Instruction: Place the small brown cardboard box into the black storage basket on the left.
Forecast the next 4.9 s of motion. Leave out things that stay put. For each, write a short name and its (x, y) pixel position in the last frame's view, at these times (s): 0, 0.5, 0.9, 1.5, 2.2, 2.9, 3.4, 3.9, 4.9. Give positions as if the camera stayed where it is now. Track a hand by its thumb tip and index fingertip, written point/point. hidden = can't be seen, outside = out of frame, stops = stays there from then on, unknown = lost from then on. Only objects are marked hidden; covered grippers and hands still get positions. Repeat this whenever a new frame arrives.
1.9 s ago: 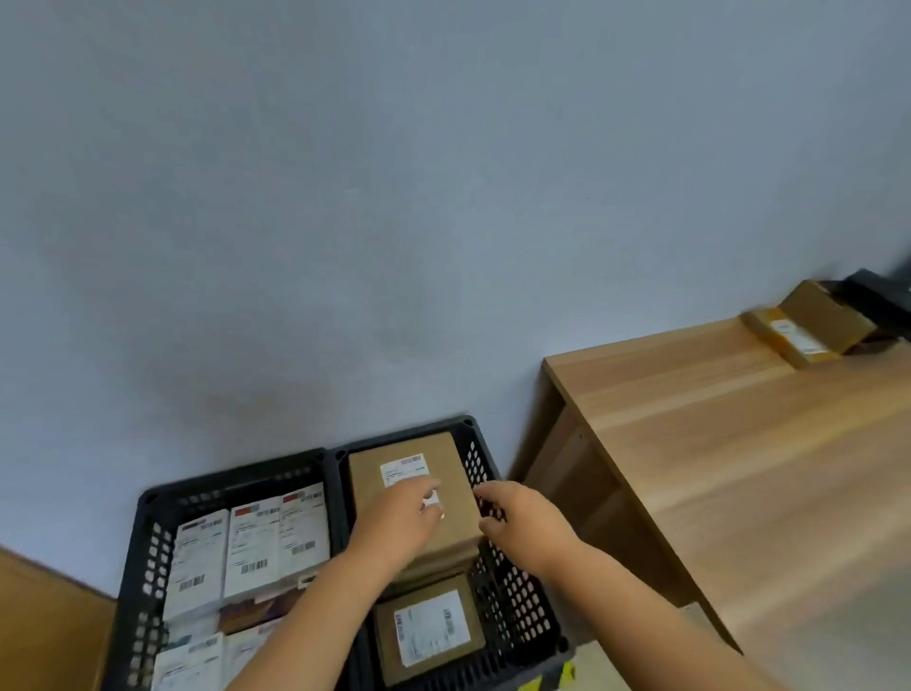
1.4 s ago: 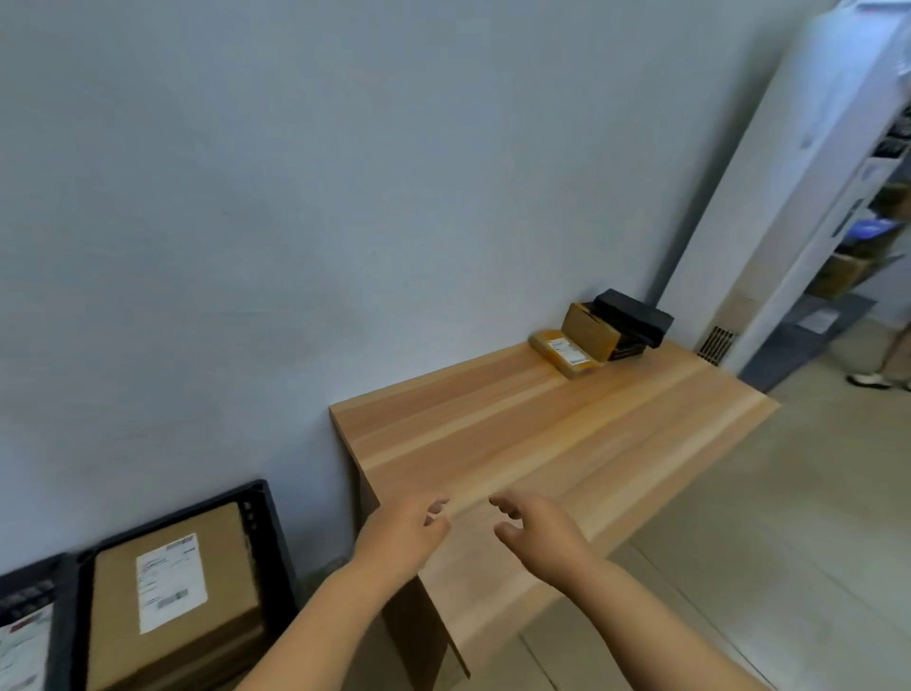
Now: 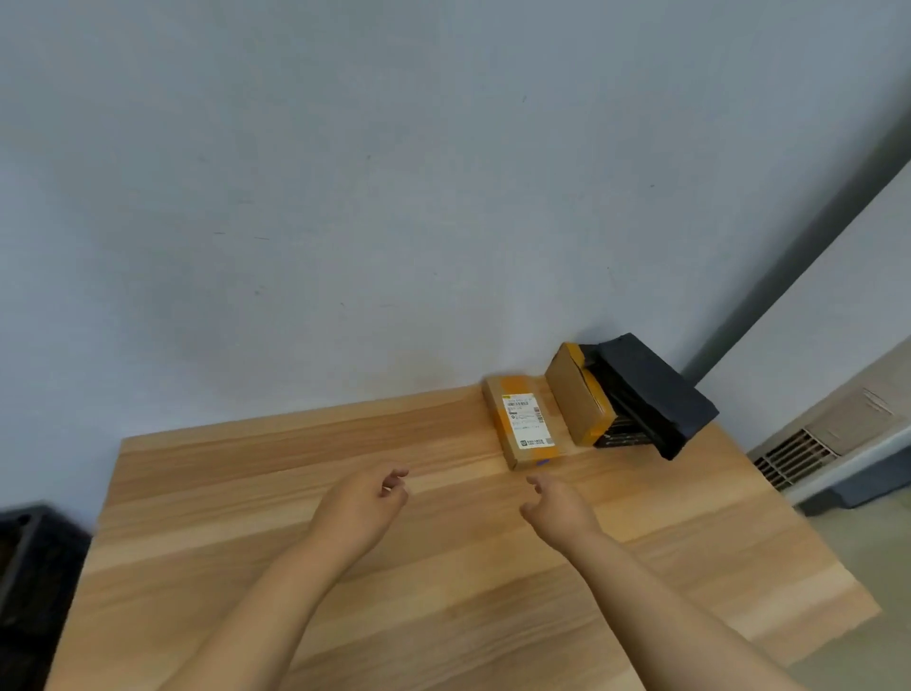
small cardboard box with orange tape stripe: (522, 420) (523, 415) (517, 414) (492, 353) (452, 272) (178, 406) outside outside outside
left hand: (404, 484)/(410, 470) (461, 475)/(456, 462) (460, 483)/(454, 470) (495, 400)/(480, 386) (457, 331)/(454, 306) (80, 573)/(94, 505) unknown
right hand: (523, 502)/(528, 472) (528, 452)/(554, 418) (513, 451)/(548, 411) (505, 414)/(546, 342) (534, 312)/(536, 275) (273, 447)/(247, 443) outside unknown

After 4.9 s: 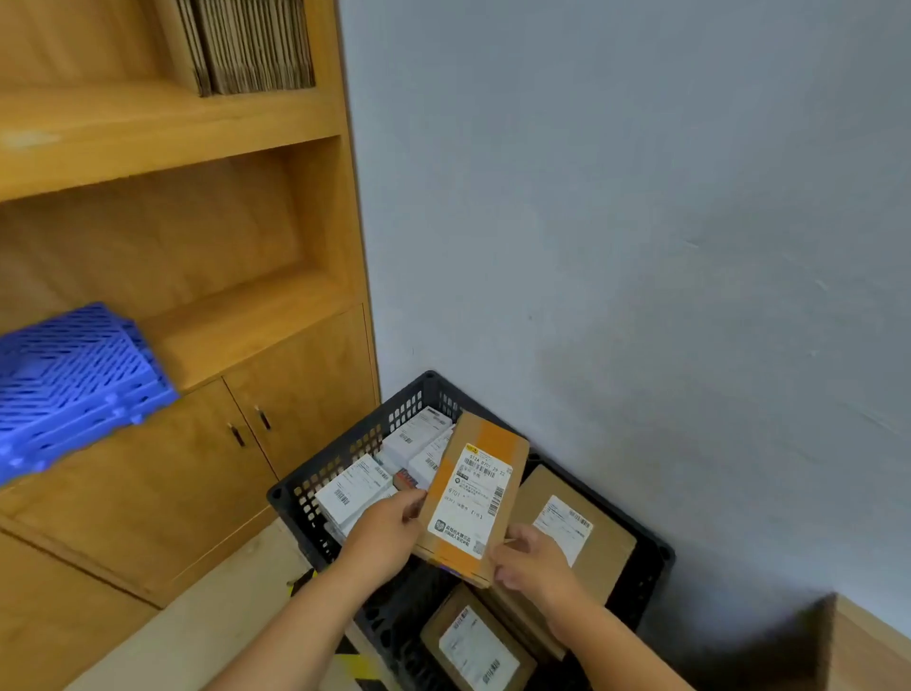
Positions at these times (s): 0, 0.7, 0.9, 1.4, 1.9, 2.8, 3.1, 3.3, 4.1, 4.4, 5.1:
small cardboard box with orange tape stripe: (473, 497) (392, 445) (397, 435) (405, 422) (412, 425) (410, 427) (410, 427) (410, 427) hidden hidden hidden
left hand: (416, 519)/(444, 496) (344, 429)/(362, 422) (347, 422)/(361, 415) (353, 413)/(370, 409) (379, 434)/(400, 426) (418, 398)/(431, 399) (463, 404)/(481, 405) (513, 467)/(536, 466) outside unknown
right hand: (487, 551)/(485, 540) (385, 465)/(386, 462) (393, 453)/(392, 450) (404, 433)/(405, 435) (415, 435)/(427, 427) (440, 419)/(445, 414) (477, 430)/(483, 420) (530, 519)/(539, 500) unknown

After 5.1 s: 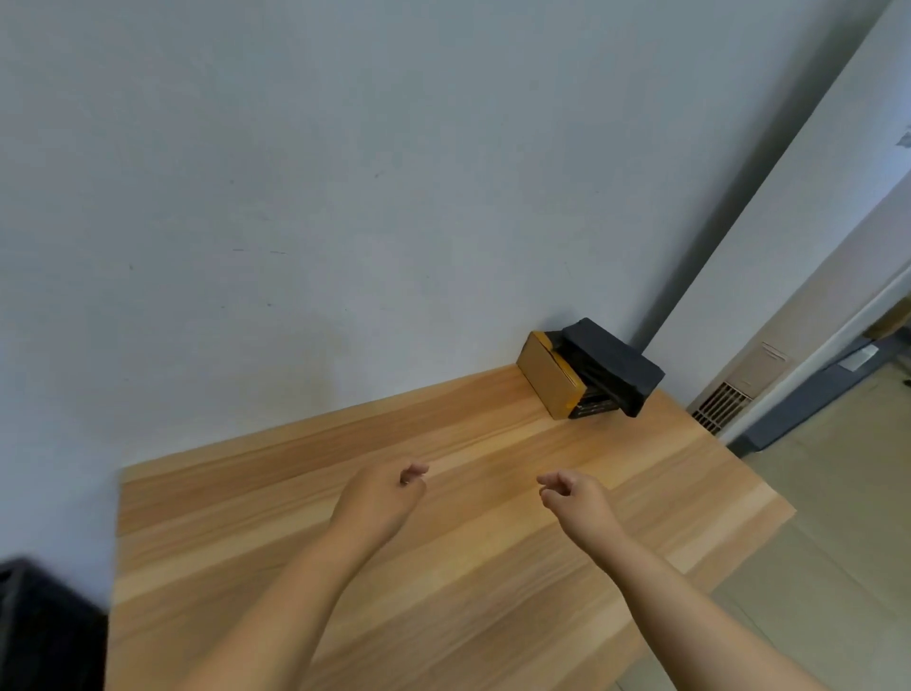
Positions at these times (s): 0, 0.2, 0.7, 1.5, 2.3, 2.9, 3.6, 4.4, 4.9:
small cardboard box with yellow taped edges: (549, 375) (549, 375) (547, 374) (529, 392) (416, 299) (412, 246) (407, 243) (424, 269) (403, 282)
left hand: (422, 476)/(431, 464) (455, 450)/(458, 441) (496, 435)/(492, 427) (485, 436)/(480, 430) (435, 302)/(416, 285) (387, 244)/(409, 228) (438, 254)/(371, 143) (448, 269)/(451, 247) (446, 301)/(454, 274)
right hand: (546, 490)/(536, 478) (564, 453)/(552, 442) (588, 390)/(583, 377) (566, 397)/(572, 387) (507, 357)/(500, 320) (522, 224)/(485, 246) (522, 258)/(513, 207) (535, 218)/(555, 146) (508, 294)/(497, 273)

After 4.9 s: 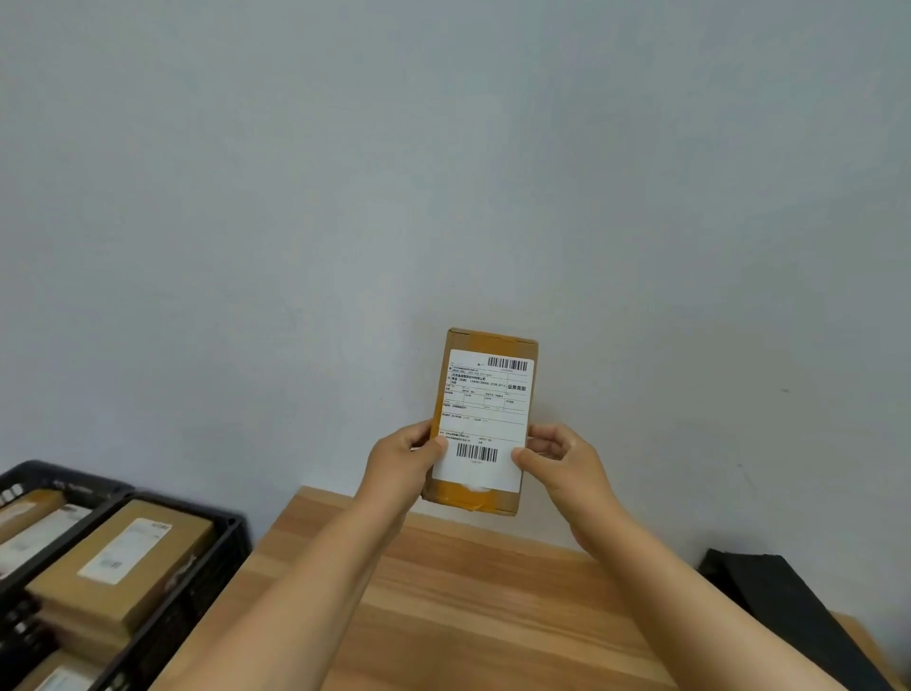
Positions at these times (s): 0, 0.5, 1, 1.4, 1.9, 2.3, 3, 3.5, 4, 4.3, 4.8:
small cardboard box with yellow taped edges: (483, 420) (351, 464) outside outside outside outside outside (7, 537) stops
left hand: (437, 433)/(454, 415) (251, 497)/(266, 471) outside outside outside outside outside outside outside outside outside
right hand: (514, 451)/(520, 431) (345, 510)/(351, 483) outside outside outside outside outside outside outside outside outside

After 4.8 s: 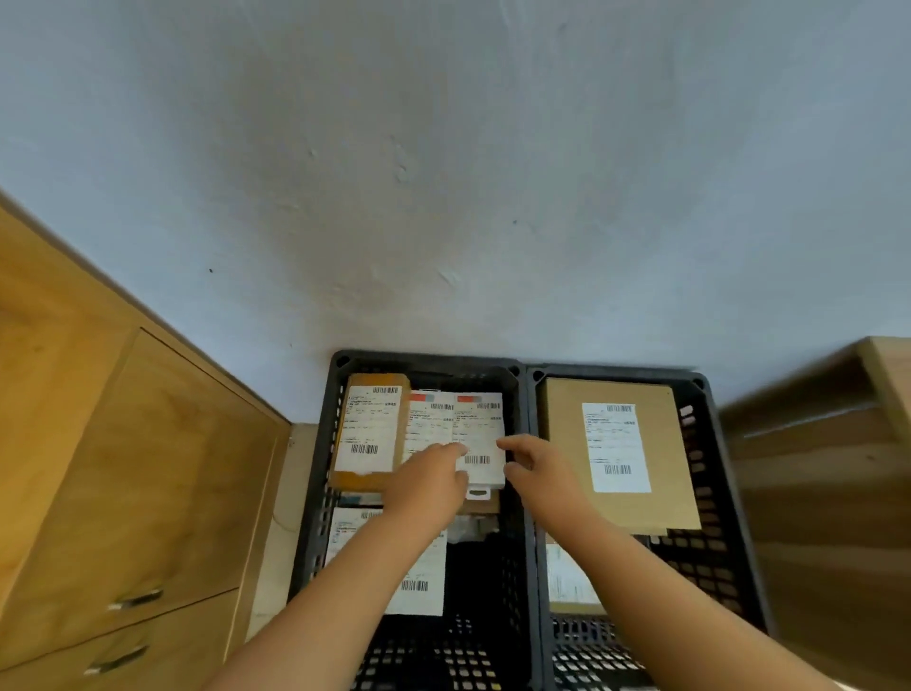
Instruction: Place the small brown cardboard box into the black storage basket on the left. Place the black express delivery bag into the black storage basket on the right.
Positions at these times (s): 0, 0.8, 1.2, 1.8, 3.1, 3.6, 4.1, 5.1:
left hand: (463, 461)/(466, 435) outside outside outside outside outside outside unknown
right hand: (509, 465)/(496, 440) outside outside outside outside outside outside unknown

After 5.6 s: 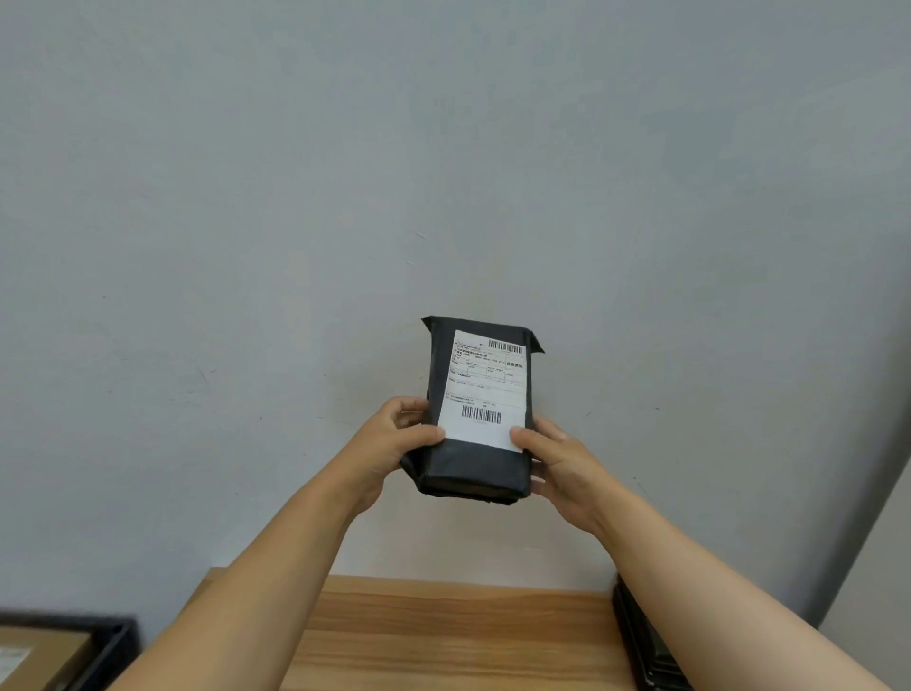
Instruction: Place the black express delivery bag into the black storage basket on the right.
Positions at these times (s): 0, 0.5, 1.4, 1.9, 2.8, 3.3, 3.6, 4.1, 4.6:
black express delivery bag: (478, 410) (463, 407) (203, 537) outside outside outside outside outside outside
left hand: (440, 431)/(435, 410) (425, 448)/(422, 398) (159, 604)/(158, 569) outside outside outside outside outside outside
right hand: (508, 429)/(500, 414) (483, 461)/(501, 415) (244, 586)/(260, 536) outside outside outside outside outside outside

